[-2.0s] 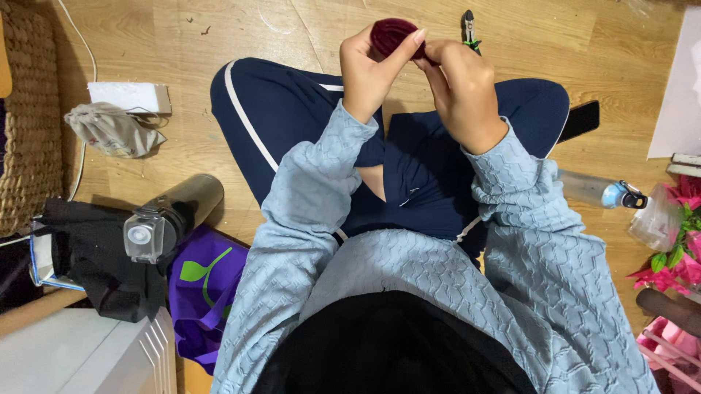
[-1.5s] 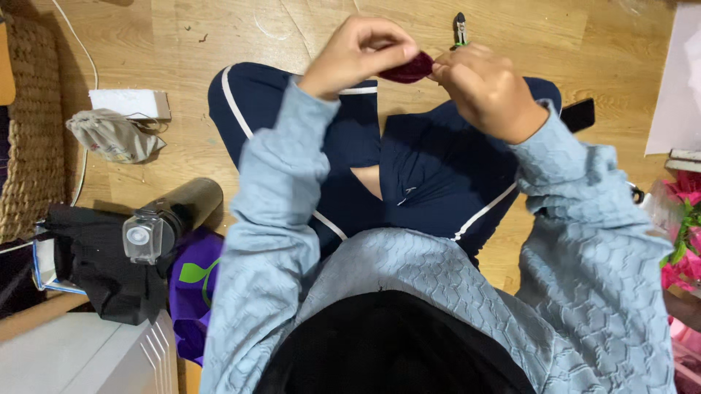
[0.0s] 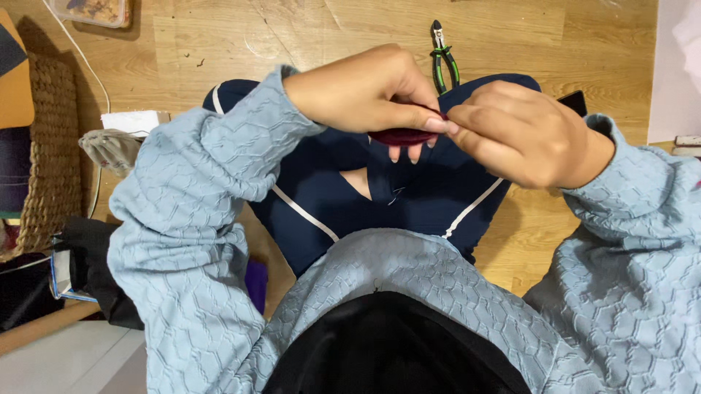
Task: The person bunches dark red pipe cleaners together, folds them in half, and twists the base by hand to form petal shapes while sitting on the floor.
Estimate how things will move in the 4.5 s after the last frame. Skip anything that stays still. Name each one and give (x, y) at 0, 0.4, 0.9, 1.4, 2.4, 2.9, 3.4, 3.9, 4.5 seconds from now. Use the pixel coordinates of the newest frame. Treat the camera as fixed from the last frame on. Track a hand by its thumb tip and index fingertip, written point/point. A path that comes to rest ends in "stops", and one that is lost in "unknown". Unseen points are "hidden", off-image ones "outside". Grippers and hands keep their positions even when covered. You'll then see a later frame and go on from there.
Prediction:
dark red pipe cleaner petal: (405, 135) (415, 133) (439, 99) (440, 128) (425, 126) (397, 157) (426, 134) (388, 158) (390, 84)
left hand: (450, 130)/(415, 149) (446, 125)/(426, 150) (436, 101)/(416, 117) (447, 116)/(448, 132) (421, 125)/(393, 134) (425, 150)/(418, 176) (419, 136)/(399, 146) (414, 152)/(410, 176) (425, 82)/(421, 92)
right hand: (461, 137)/(457, 125) (453, 143)/(447, 130) (453, 120)/(441, 107) (454, 153)/(438, 140) (425, 150)/(427, 134) (442, 165)/(443, 160) (432, 150)/(427, 135) (428, 157)/(434, 153) (429, 109)/(437, 103)

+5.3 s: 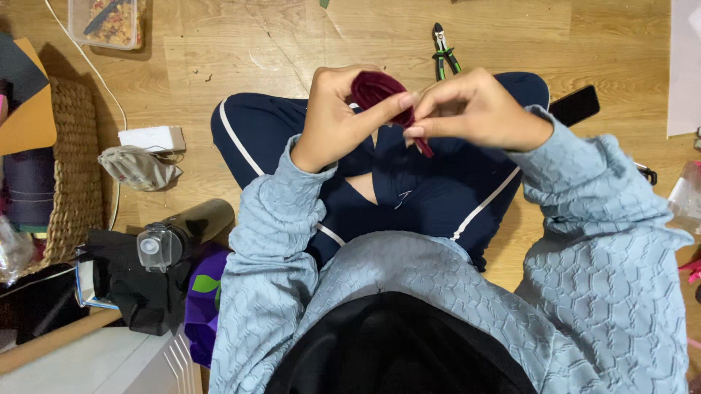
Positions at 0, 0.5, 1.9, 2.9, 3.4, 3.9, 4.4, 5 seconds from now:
dark red pipe cleaner petal: (380, 94) (372, 87) (386, 91) (401, 114) (408, 120) (412, 150) (430, 119) (402, 114)
left hand: (416, 98)/(410, 101) (403, 86)/(394, 93) (397, 85)/(391, 84) (405, 97)/(409, 95) (440, 96)/(449, 126) (425, 121)/(455, 140) (427, 92)/(466, 100) (407, 91)/(427, 105)
right hand: (415, 136)/(414, 132) (398, 120)/(392, 108) (412, 112)/(408, 126) (416, 129)/(414, 122) (417, 138)/(413, 137) (420, 167)/(415, 168) (428, 142)/(421, 141) (407, 132)/(404, 133)

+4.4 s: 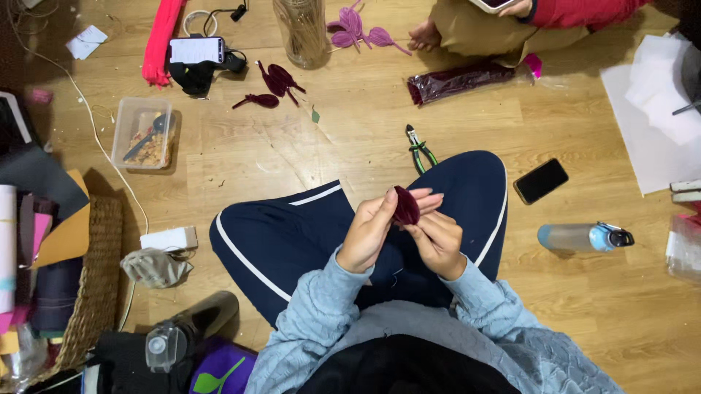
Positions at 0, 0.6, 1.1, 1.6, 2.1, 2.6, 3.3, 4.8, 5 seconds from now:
dark red pipe cleaner petal: (404, 206) (381, 203) (401, 187) (371, 169) (390, 168) (386, 180) (381, 164) (350, 154) (354, 155)
left hand: (395, 187)/(430, 189) (383, 185)/(401, 194) (404, 177)/(425, 178) (372, 157)/(386, 170) (396, 158)/(409, 162) (385, 171)/(389, 183) (381, 175)/(380, 167) (354, 169)/(360, 175) (359, 168)/(364, 174)
right hand: (407, 224)/(401, 223) (388, 217)/(386, 218) (406, 206)/(401, 207) (397, 197)/(398, 161) (392, 181)/(388, 173) (387, 192)/(391, 194) (390, 172)/(398, 157) (354, 130)/(332, 150) (356, 133)/(334, 146)

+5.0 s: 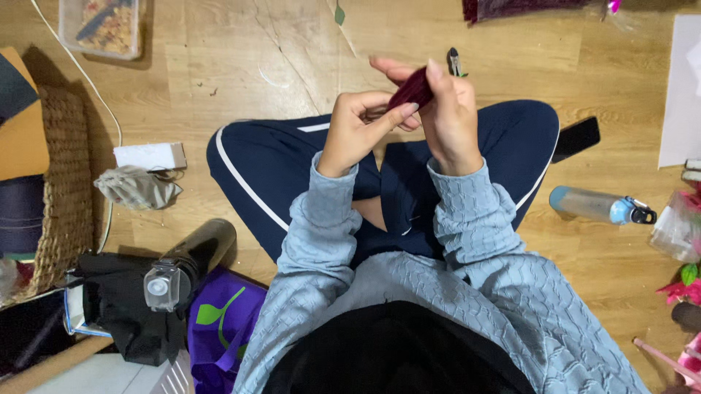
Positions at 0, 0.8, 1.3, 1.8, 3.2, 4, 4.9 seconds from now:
dark red pipe cleaner petal: (413, 92) (415, 122) (373, 86) (405, 97) (333, 65) (341, 96) hidden
left hand: (414, 110)/(415, 117) (417, 130)/(408, 128) (376, 97)/(373, 89) (411, 111)/(400, 89) (336, 71)/(335, 70) (318, 115)/(280, 61) (186, 244)/(168, 223)
right hand: (431, 64)/(390, 76) (426, 99)/(395, 104) (517, 128)/(575, 62) (422, 123)/(423, 86) (344, 114)/(343, 95) (357, 118)/(357, 112) (411, 32)/(412, 23)

